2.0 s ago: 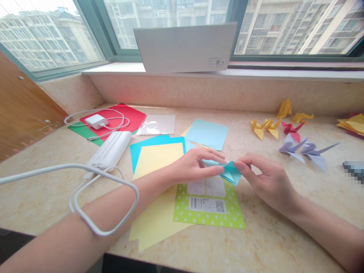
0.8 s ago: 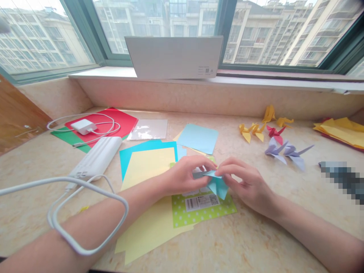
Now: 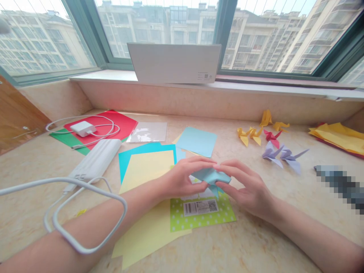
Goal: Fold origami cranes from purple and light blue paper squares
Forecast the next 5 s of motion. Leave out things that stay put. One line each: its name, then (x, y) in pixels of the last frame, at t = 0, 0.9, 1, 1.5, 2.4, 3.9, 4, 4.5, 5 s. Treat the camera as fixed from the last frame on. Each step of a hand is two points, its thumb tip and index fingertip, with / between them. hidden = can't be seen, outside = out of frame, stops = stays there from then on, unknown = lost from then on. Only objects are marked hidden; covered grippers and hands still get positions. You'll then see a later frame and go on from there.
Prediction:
light blue folded origami paper: (212, 177) (212, 172) (211, 172) (209, 172) (212, 174) (214, 170) (215, 170) (213, 168) (213, 166)
left hand: (207, 184)/(221, 171) (214, 183)/(219, 166) (214, 183)/(219, 167) (213, 183)/(215, 160) (212, 179)/(217, 168) (210, 173)/(216, 167) (211, 174)/(217, 167) (214, 175)/(214, 164) (211, 170)/(211, 171)
right hand: (221, 183)/(214, 172) (224, 176)/(216, 173) (223, 179)/(216, 174) (226, 181)/(215, 174) (227, 177)/(214, 169) (219, 178)/(215, 172) (219, 177)/(218, 175) (221, 173)/(212, 167) (224, 170)/(213, 164)

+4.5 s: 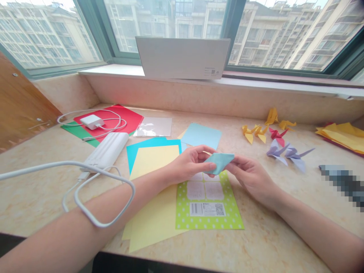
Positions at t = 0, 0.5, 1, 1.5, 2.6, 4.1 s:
left hand: (220, 168)/(219, 159) (217, 164)/(216, 165) (219, 165)/(219, 168) (219, 166)/(217, 173) (218, 163)/(219, 169) (216, 160)/(214, 160)
right hand: (226, 167)/(217, 161) (229, 164)/(219, 158) (232, 164)/(221, 166) (231, 164)/(221, 166) (230, 160)/(229, 173) (229, 163)/(225, 166)

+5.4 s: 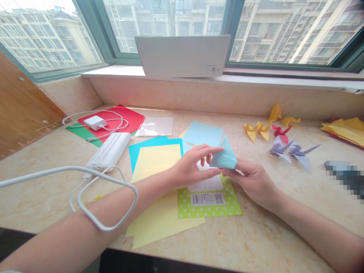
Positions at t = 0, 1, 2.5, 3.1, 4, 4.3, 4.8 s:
light blue folded origami paper: (224, 157) (232, 156) (219, 158) (219, 151) (220, 155) (221, 159) (222, 163)
left hand: (221, 173)/(226, 152) (220, 161)/(220, 160) (217, 158)/(216, 161) (217, 155)/(213, 154) (218, 158)/(211, 151) (221, 161)/(215, 158) (221, 166)/(218, 171)
right hand: (224, 171)/(222, 176) (230, 165)/(226, 173) (224, 165)/(219, 168) (226, 159)/(224, 165) (225, 163)/(219, 165) (227, 162)/(223, 168) (228, 166)/(225, 171)

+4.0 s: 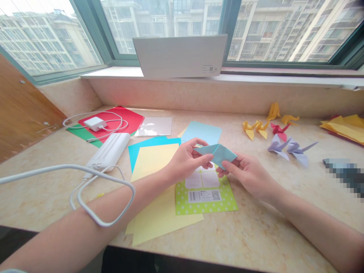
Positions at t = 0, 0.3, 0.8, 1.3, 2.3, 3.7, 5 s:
light blue folded origami paper: (218, 154) (218, 157) (219, 161) (222, 159) (224, 167) stops
left hand: (215, 157)/(208, 150) (218, 160)/(213, 157) (218, 165)/(216, 170) (212, 154)/(213, 162) (194, 146)/(195, 149) (201, 163)/(206, 165) (199, 163)/(203, 167)
right hand: (223, 162)/(217, 164) (225, 161)/(221, 166) (225, 164)/(223, 170) (227, 162)/(223, 157) (235, 159)/(227, 155) (232, 169)/(229, 170) (231, 169)/(229, 169)

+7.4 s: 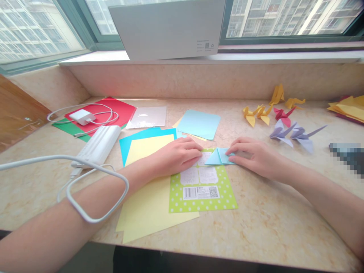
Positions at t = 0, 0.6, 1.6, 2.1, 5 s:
left hand: (200, 159)/(204, 160) (199, 159)/(206, 158) (196, 158)/(216, 155) (194, 155)/(217, 158) (197, 157)/(218, 157)
right hand: (231, 158)/(228, 159) (229, 157)/(228, 158) (227, 156)/(215, 156) outside unknown

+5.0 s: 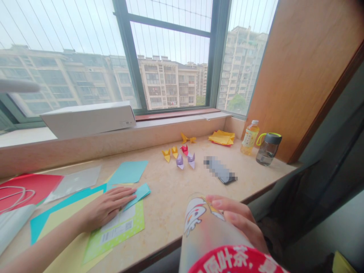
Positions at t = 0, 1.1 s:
right hand: (215, 259)/(229, 219) (213, 268)/(225, 218)

